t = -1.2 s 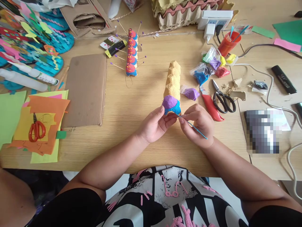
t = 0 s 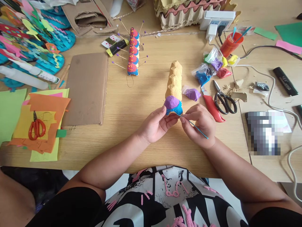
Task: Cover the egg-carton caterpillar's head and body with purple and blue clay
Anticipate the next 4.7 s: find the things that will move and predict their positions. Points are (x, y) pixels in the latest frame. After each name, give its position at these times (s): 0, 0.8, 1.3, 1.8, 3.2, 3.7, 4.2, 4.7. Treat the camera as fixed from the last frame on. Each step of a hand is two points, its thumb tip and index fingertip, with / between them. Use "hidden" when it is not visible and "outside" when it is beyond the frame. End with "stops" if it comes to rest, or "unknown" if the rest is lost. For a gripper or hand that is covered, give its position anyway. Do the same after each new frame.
thin blue sculpting tool: (193, 125) (193, 125) (206, 114) (195, 119) hidden hidden hidden hidden
left hand: (166, 103)/(170, 109) (167, 103)/(171, 108) (166, 102)/(170, 108) (167, 105)/(170, 114) (174, 111)/(175, 114) (173, 111)/(174, 115) (168, 105)/(172, 115) (168, 105)/(172, 117)
right hand: (180, 118)/(182, 122) (180, 118)/(181, 122) (197, 101)/(188, 108) (177, 115)/(179, 118) (184, 105)/(177, 112) stops

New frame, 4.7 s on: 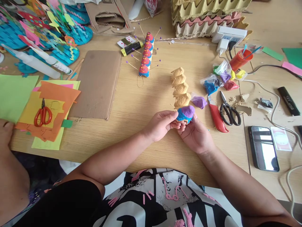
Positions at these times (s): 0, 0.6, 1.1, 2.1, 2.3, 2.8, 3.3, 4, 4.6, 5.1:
left hand: (178, 110)/(180, 121) (178, 108)/(179, 121) (180, 112)/(179, 118) (178, 109)/(178, 119) (177, 108)/(179, 116) (177, 111)/(177, 118) (176, 113)/(176, 119) (176, 112)/(175, 119) (175, 109)/(177, 115) (176, 108)/(178, 116)

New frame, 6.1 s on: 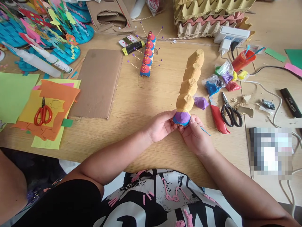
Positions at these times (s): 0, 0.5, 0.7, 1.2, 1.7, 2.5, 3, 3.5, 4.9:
yellow egg-carton caterpillar with purple and blue clay head: (189, 88) (190, 87) (192, 87) (192, 87) (190, 88) (188, 88) (187, 91) (187, 93) (186, 93)
left hand: (178, 108)/(180, 113) (179, 109)/(182, 115) (179, 110)/(181, 114) (180, 111)/(181, 116) (178, 111)/(181, 113) (177, 109)/(179, 112) (175, 107)/(179, 112) (183, 115)/(184, 117) (184, 116)/(181, 118)
right hand: (190, 117)/(188, 122) (192, 115)/(186, 120) (192, 117)/(187, 122) (192, 116)/(186, 121) (193, 118)/(189, 123) (188, 121)/(184, 121) (186, 121)/(182, 122) (190, 117)/(187, 118) (188, 118)/(185, 118)

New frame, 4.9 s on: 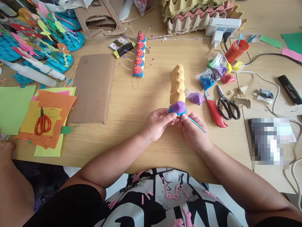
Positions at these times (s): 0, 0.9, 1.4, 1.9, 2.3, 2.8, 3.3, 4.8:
thin blue sculpting tool: (193, 122) (195, 122) (194, 122) (193, 114) (216, 123) (196, 132) (200, 123) (195, 122)
left hand: (177, 113)/(175, 116) (181, 117)/(179, 120) (174, 109)/(174, 119) (176, 112)/(176, 116) (175, 111)/(176, 112) (175, 111)/(180, 116) (171, 106)/(181, 115) (175, 111)/(184, 120)
right hand: (182, 115)/(179, 115) (181, 116)/(182, 119) (180, 116)/(181, 119) (202, 104)/(188, 113) (203, 112)/(204, 113) (181, 127)/(184, 126) (184, 119)/(187, 121) (182, 120)/(184, 120)

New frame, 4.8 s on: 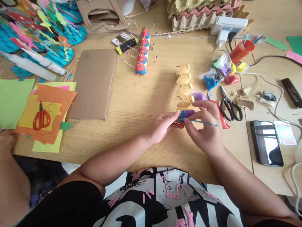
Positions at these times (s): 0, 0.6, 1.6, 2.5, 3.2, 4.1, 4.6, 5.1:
thin blue sculpting tool: (199, 122) (198, 122) (199, 122) (197, 122) (204, 119) (204, 121) stops
left hand: (179, 110)/(187, 119) (182, 113)/(186, 117) (180, 112)/(182, 119) (183, 113)/(184, 118) (184, 117)/(186, 115) (184, 116)/(185, 117) (183, 115)/(183, 118) (182, 113)/(184, 118)
right hand: (185, 119)/(188, 120) (184, 120)/(188, 123) (185, 120)/(189, 124) (185, 120)/(189, 123) (189, 115)/(194, 119) (190, 117)/(194, 120) stops

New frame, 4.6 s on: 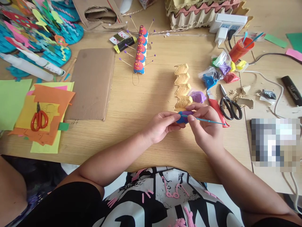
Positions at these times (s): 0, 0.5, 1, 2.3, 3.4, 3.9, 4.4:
left hand: (182, 114)/(182, 118) (181, 112)/(183, 117) (183, 113)/(183, 118) (183, 113)/(183, 118) (183, 113)/(183, 118) (183, 113)/(183, 118) (177, 107)/(180, 111)

